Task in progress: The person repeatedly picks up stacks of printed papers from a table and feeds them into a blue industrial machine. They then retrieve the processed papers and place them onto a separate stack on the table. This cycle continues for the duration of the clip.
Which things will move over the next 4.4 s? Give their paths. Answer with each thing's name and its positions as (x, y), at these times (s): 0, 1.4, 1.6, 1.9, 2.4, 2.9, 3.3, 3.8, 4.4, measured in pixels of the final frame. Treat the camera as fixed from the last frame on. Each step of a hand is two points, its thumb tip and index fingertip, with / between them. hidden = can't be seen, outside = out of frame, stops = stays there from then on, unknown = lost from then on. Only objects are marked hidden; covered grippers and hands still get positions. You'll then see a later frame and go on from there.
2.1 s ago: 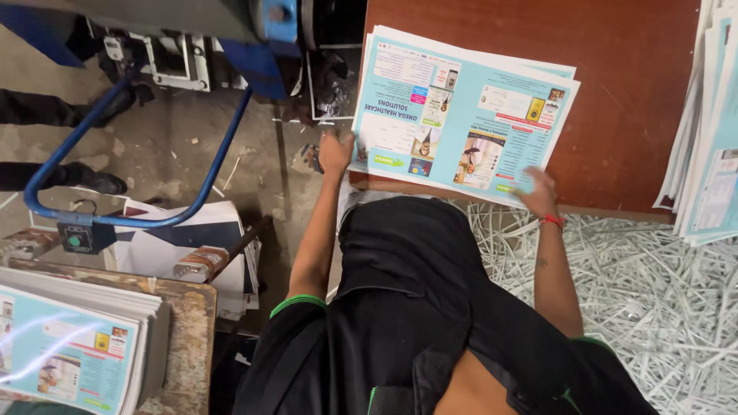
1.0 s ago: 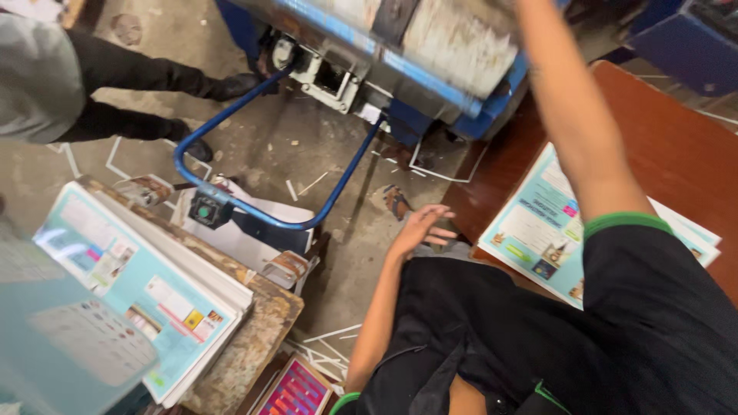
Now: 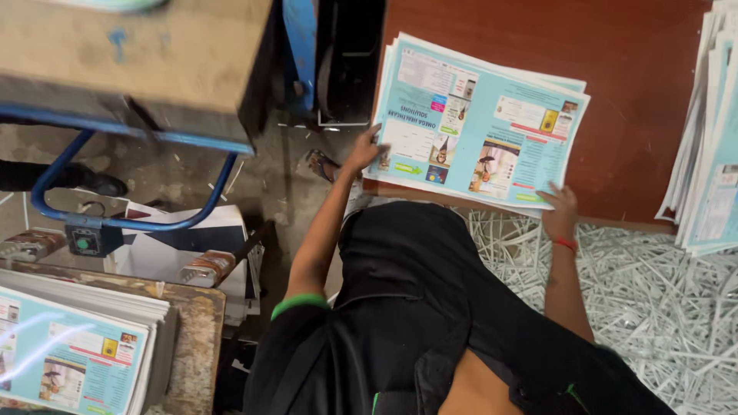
light blue printed sheet: (475, 124) (279, 122) (279, 122) (279, 122) hidden hidden hidden hidden hidden
light blue printed sheet: (92, 3) hidden outside outside (464, 133) (476, 134) (471, 144) stops
left hand: (385, 144)/(379, 118) (277, 165)/(292, 158) (269, 161)/(293, 151) (224, 149)/(253, 131) (378, 131)/(376, 118) (381, 117)/(361, 105) (367, 128)/(350, 120) (333, 158)/(340, 156) (367, 161)/(362, 156)

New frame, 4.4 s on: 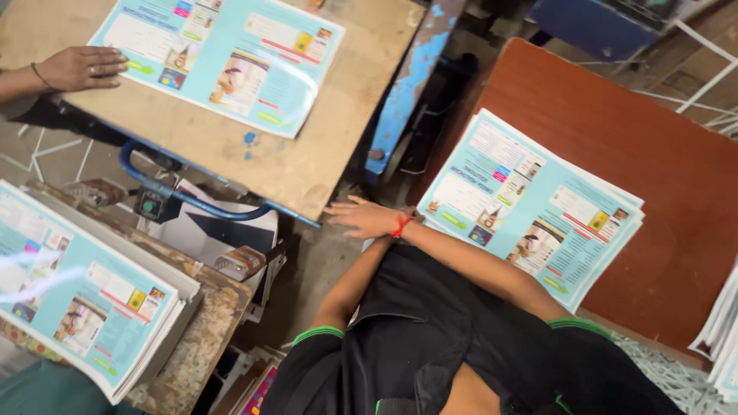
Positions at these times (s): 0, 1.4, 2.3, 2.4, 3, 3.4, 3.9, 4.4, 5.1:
light blue printed sheet: (217, 52) hidden hidden outside (538, 204) (534, 205) (514, 222) stops
light blue printed sheet: (63, 288) (63, 288) (63, 288) (63, 288) hidden hidden hidden outside (484, 123)
left hand: (423, 204)/(418, 198) (428, 219)/(412, 231) (372, 147)/(389, 161) (361, 134)/(378, 142) (447, 188)/(442, 179) (457, 206)/(431, 186) (435, 198)/(430, 185) (411, 199)/(413, 190) (330, 153)/(363, 135)
right hand: (350, 233)/(333, 217) (549, 185)/(551, 186) unknown

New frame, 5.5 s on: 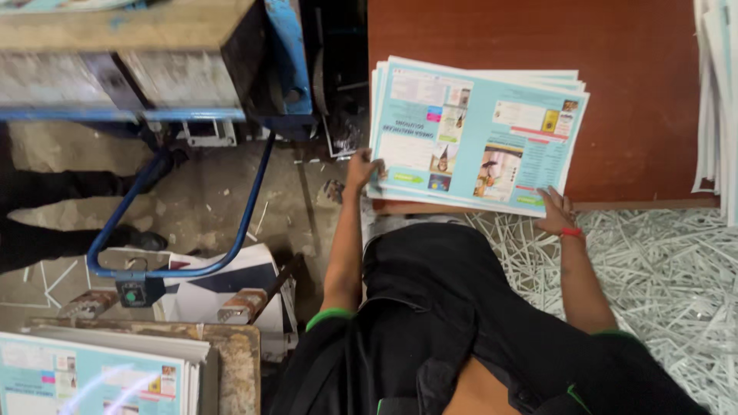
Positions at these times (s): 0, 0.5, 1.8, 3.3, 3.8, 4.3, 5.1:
light blue printed sheet: (479, 138) (466, 149) (408, 157) hidden hidden hidden hidden
light blue printed sheet: (58, 3) hidden (109, 17) (434, 138) (434, 138) (434, 138) hidden
light blue printed sheet: (81, 380) (81, 380) (81, 380) hidden hidden (117, 26) (485, 129)
left hand: (384, 160)/(376, 151) (386, 174)/(376, 169) (266, 145)/(287, 131) (355, 180)/(356, 178) (334, 178)/(344, 172) (247, 155)/(276, 133) (386, 164)/(363, 159)
right hand: (536, 211)/(539, 178) (516, 180)/(551, 171) outside (488, 76)/(495, 58) unknown

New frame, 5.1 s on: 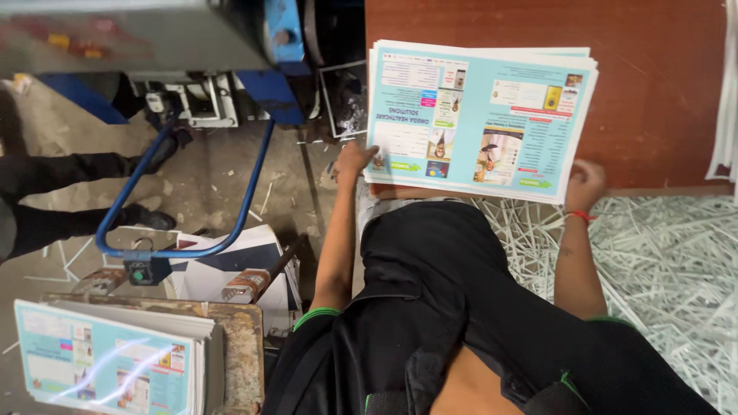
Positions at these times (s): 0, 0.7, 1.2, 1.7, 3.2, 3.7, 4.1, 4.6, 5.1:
light blue printed sheet: (479, 121) (440, 125) (440, 125) (440, 125) hidden hidden hidden hidden hidden
light blue printed sheet: (104, 363) (104, 363) (104, 363) (104, 363) hidden (99, 16) (296, 58) (503, 103) (497, 113)
left hand: (381, 152)/(358, 146) (350, 173)/(351, 161) (336, 184)/(344, 165) (262, 130)/(286, 114) (330, 157)/(341, 155) (248, 161)/(271, 149) (165, 133)/(188, 104) (387, 132)/(392, 129) (405, 160)/(387, 147)
right hand: (575, 170)/(573, 155) (485, 58)/(485, 44) unknown

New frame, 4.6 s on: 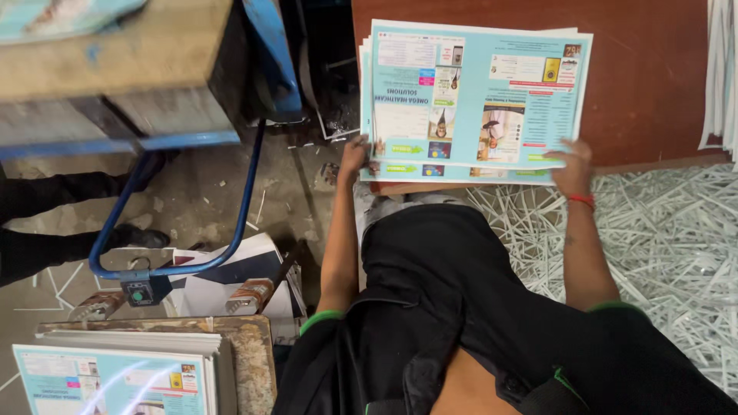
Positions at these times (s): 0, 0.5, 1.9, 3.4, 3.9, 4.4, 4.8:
light blue printed sheet: (479, 95) (474, 104) (392, 128) hidden hidden hidden hidden
light blue printed sheet: (58, 17) hidden (185, 51) (406, 138) (406, 138) (406, 138) hidden
light blue printed sheet: (110, 383) (110, 383) (110, 383) hidden hidden hidden (437, 136)
left hand: (367, 138)/(372, 135) (388, 163)/(369, 152) (204, 153)/(218, 132) (318, 179)/(327, 178) (281, 207)/(302, 195) (209, 168)/(231, 144) (352, 139)/(370, 140)
right hand: (551, 164)/(540, 151) (540, 142)/(572, 128) outside (483, 49)/(487, 34) unknown

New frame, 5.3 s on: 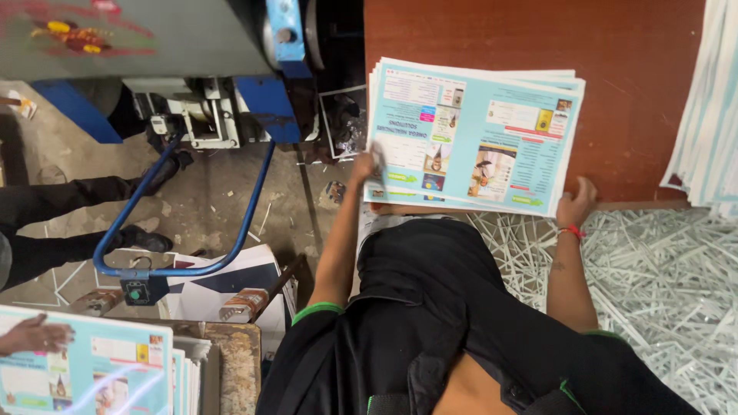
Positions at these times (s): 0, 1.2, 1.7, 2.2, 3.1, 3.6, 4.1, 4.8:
light blue printed sheet: (473, 138) (381, 113) (381, 113) hidden hidden hidden hidden hidden
light blue printed sheet: hidden hidden (309, 109) (485, 127) (444, 138) (444, 138) (444, 138) hidden
light blue printed sheet: (81, 369) (81, 369) (81, 369) hidden hidden (151, 35) (142, 28) (483, 122)
left hand: (380, 141)/(360, 142) (267, 167)/(290, 155) (241, 157)/(259, 135) (391, 98)/(386, 87) (360, 150)/(360, 149) (297, 188)/(315, 177) (185, 148)/(201, 115) (386, 159)/(377, 157)

